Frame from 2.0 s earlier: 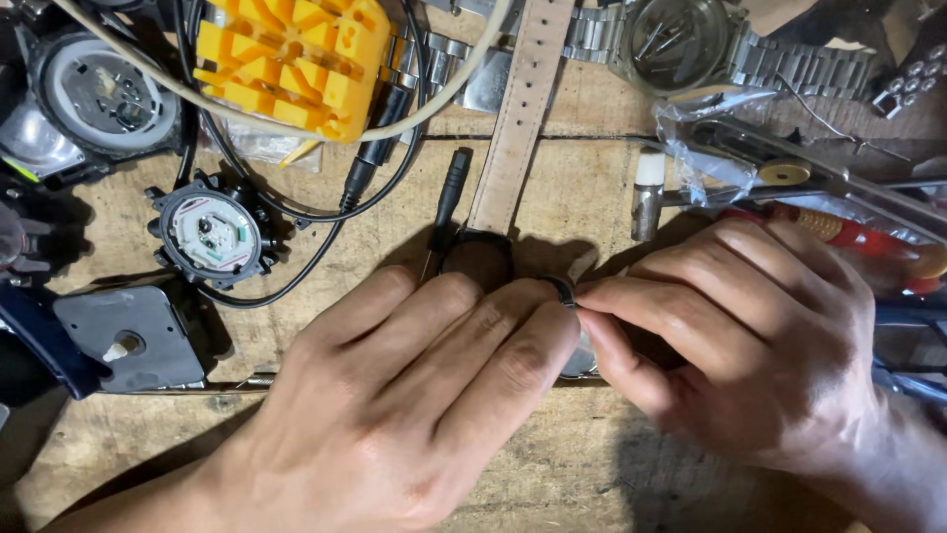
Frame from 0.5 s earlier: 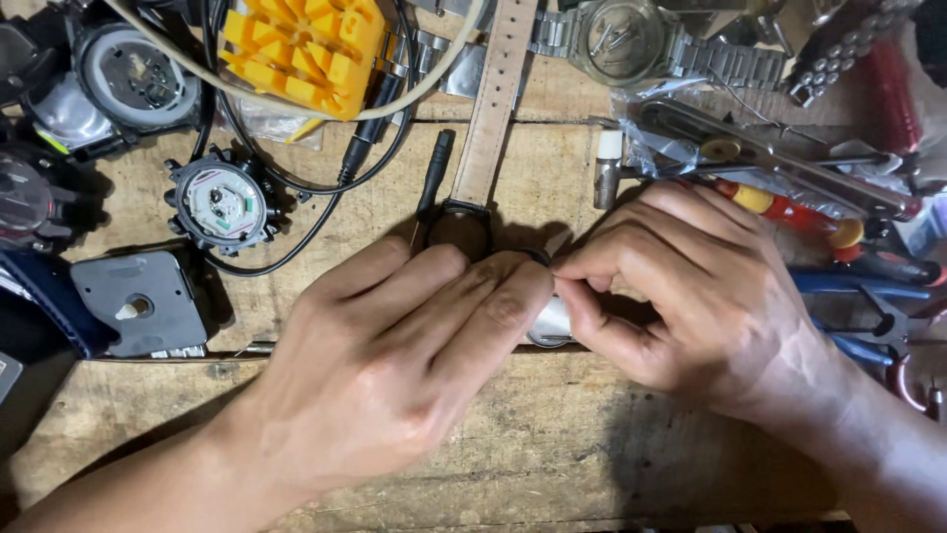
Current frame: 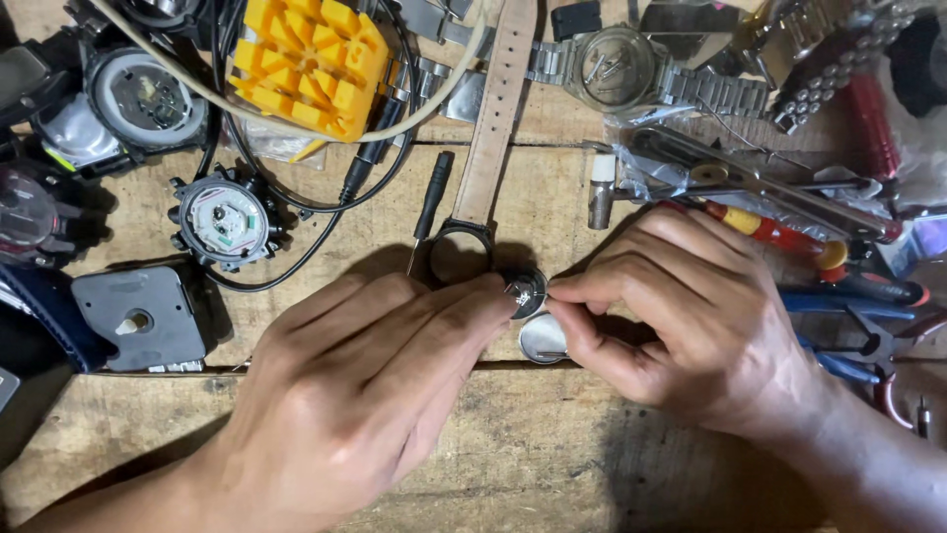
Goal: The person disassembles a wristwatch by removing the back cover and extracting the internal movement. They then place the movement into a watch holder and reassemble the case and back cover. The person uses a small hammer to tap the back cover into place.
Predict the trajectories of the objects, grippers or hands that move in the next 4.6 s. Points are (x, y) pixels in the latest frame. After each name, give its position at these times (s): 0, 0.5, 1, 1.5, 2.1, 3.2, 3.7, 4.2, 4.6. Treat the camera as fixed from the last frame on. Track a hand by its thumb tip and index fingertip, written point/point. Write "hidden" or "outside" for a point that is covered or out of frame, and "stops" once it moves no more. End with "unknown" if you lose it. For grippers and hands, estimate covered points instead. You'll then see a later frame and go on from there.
black wristwatch case with leather strap: (459, 255) (467, 261) (464, 235) stops
round black watch movement: (522, 293) (528, 281) (523, 280) (525, 280) hidden hidden hidden hidden (517, 313)
small black screwdriver: (431, 204) (431, 204) (432, 194) (435, 191) (421, 188) (424, 181) stops
left hand: (482, 321)/(513, 296) (487, 325)/(513, 302) (499, 308)/(506, 276) (487, 296)/(517, 268) (509, 301)/(549, 252) (524, 322)/(559, 263) (533, 330)/(560, 281) (534, 315)/(552, 290) (508, 303)/(547, 262)
right hand: (554, 292)/(574, 291) (547, 285)/(574, 289) (547, 289)/(560, 285) (543, 285)/(559, 285) (549, 291)/(570, 288) (563, 283)/(586, 294) (551, 276)/(595, 305) (562, 279)/(603, 292) (534, 323)/(573, 255)

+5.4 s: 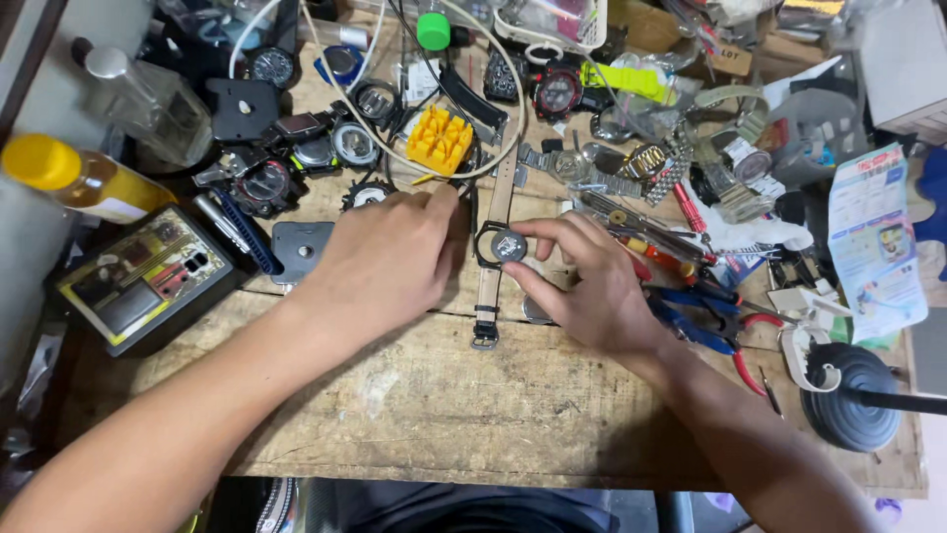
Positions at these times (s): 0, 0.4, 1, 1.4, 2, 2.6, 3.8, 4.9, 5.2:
black wristwatch case with leather strap: (493, 246) (486, 250) (489, 252) (500, 259) (502, 259) (509, 245) (515, 255) (503, 249) (503, 250)
round black watch movement: (509, 246) (484, 254) (489, 255) (502, 262) (508, 263) (518, 249) (525, 255) (511, 248) (511, 249)
left hand: (445, 260)/(438, 242) (453, 263)/(454, 243) (462, 281)/(465, 239) (480, 288)/(472, 246) (488, 250)/(484, 249) (502, 249)/(501, 221) (511, 265)/(521, 236) (503, 257)/(507, 223) (505, 265)/(506, 225)
right hand: (511, 264)/(512, 228) (505, 268)/(498, 253) (510, 272)/(507, 268) (509, 275)/(508, 258) (513, 275)/(508, 252) (523, 266)/(526, 239) (531, 273)/(534, 249) (577, 256)/(585, 261) (560, 260)/(566, 260)

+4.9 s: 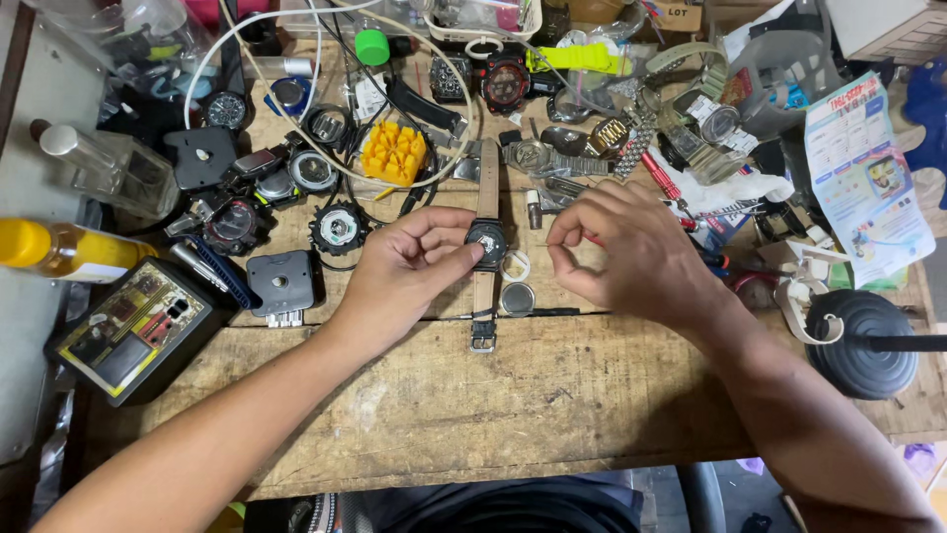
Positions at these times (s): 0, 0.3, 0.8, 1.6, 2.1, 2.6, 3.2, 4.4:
right hand: (554, 244)/(562, 249) (536, 250)/(542, 250) (530, 248)/(533, 250) (525, 249)/(527, 251) (524, 250)/(524, 251) (524, 248)/(524, 246) (525, 245)/(524, 239) (522, 258)/(518, 252)

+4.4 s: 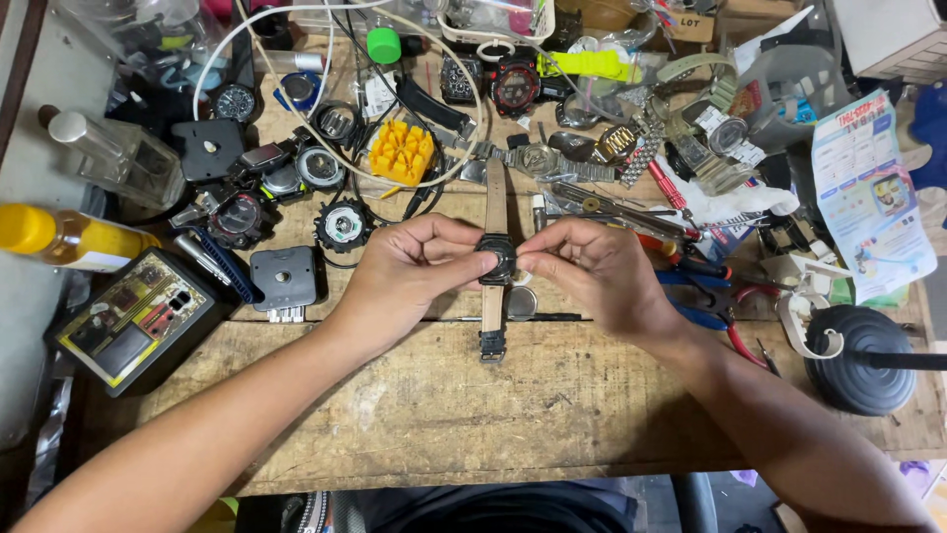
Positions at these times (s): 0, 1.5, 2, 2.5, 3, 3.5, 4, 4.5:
black wristwatch case with leather strap: (496, 259) (494, 254) (494, 255) (498, 264) (484, 246) (490, 240) (500, 248) (499, 251)
round black watch movement: (499, 259) (497, 254) (497, 254) (501, 264) (487, 246) (490, 240) (502, 248) (499, 251)
white plastic movement holder ring: (521, 277) (521, 277) (521, 277) (516, 274) (512, 272) (539, 242) (508, 252) (499, 252)
left hand: (485, 262)/(486, 240) (485, 255)/(484, 232) (489, 258)/(485, 235) (492, 265)/(491, 247) (476, 246)/(474, 221) (476, 251)/(483, 217) (485, 264)/(488, 222) (487, 264)/(494, 223)
right hand: (525, 264)/(520, 257) (529, 253)/(521, 260) (523, 260)/(525, 253) (535, 267)/(529, 272) (515, 280)/(514, 261) (549, 249)/(546, 224) (522, 257)/(526, 221) (517, 263)/(515, 245)

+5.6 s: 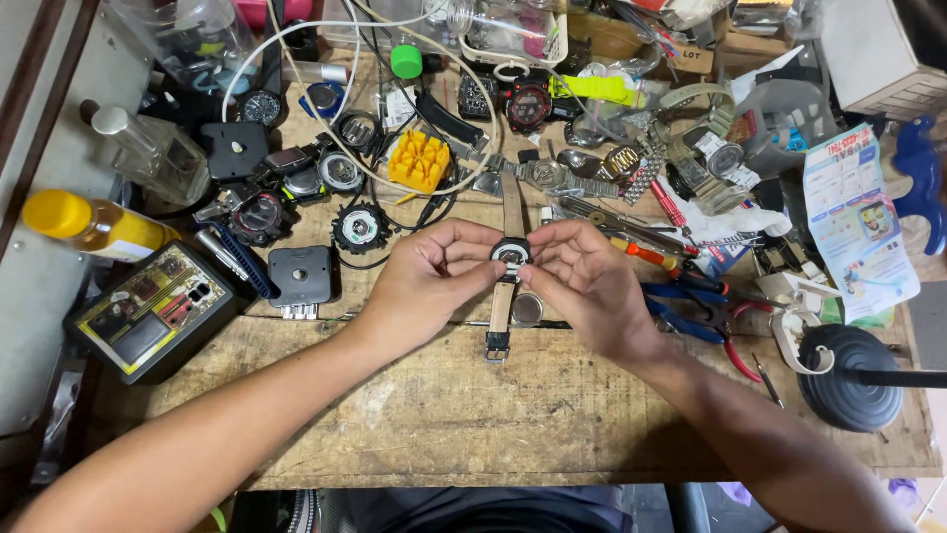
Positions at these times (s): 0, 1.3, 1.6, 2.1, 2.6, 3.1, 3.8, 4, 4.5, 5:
round steel watch back cover: (525, 309) (524, 308) (538, 301) (524, 286) (507, 269) (506, 260) (514, 269) stops
left hand: (502, 269)/(504, 239) (493, 242)/(512, 246) (480, 246)/(503, 233) (487, 258)/(508, 244) (486, 262)/(511, 244) (500, 282)/(516, 241) (494, 282)/(517, 242) (493, 278)/(516, 243) (498, 279)/(525, 247) (502, 285)/(528, 255)
right hand: (524, 279)/(527, 243) (527, 310)/(519, 287) (544, 288)/(537, 282) (553, 301)/(552, 283) (524, 285)/(517, 283) (526, 285)/(508, 271) (530, 277)/(531, 249) (532, 277)/(540, 247) (540, 278)/(535, 263) (540, 282)/(538, 265)

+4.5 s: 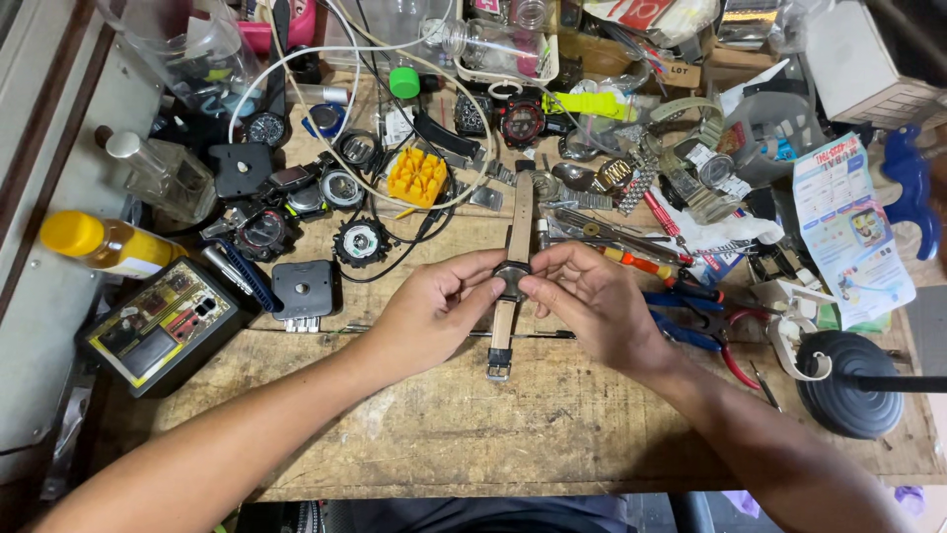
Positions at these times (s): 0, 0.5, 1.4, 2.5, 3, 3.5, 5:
left hand: (494, 290)/(520, 258) (497, 295)/(523, 266) (505, 301)/(526, 278) (509, 302)/(532, 275) (495, 299)/(518, 274) (504, 296)/(524, 270) (512, 306)/(533, 280)
right hand: (536, 288)/(531, 274) (535, 292)/(533, 275) (532, 304)/(533, 282) (531, 312)/(536, 285) (531, 301)/(529, 289) (531, 300)/(529, 278) (541, 297)/(537, 284)

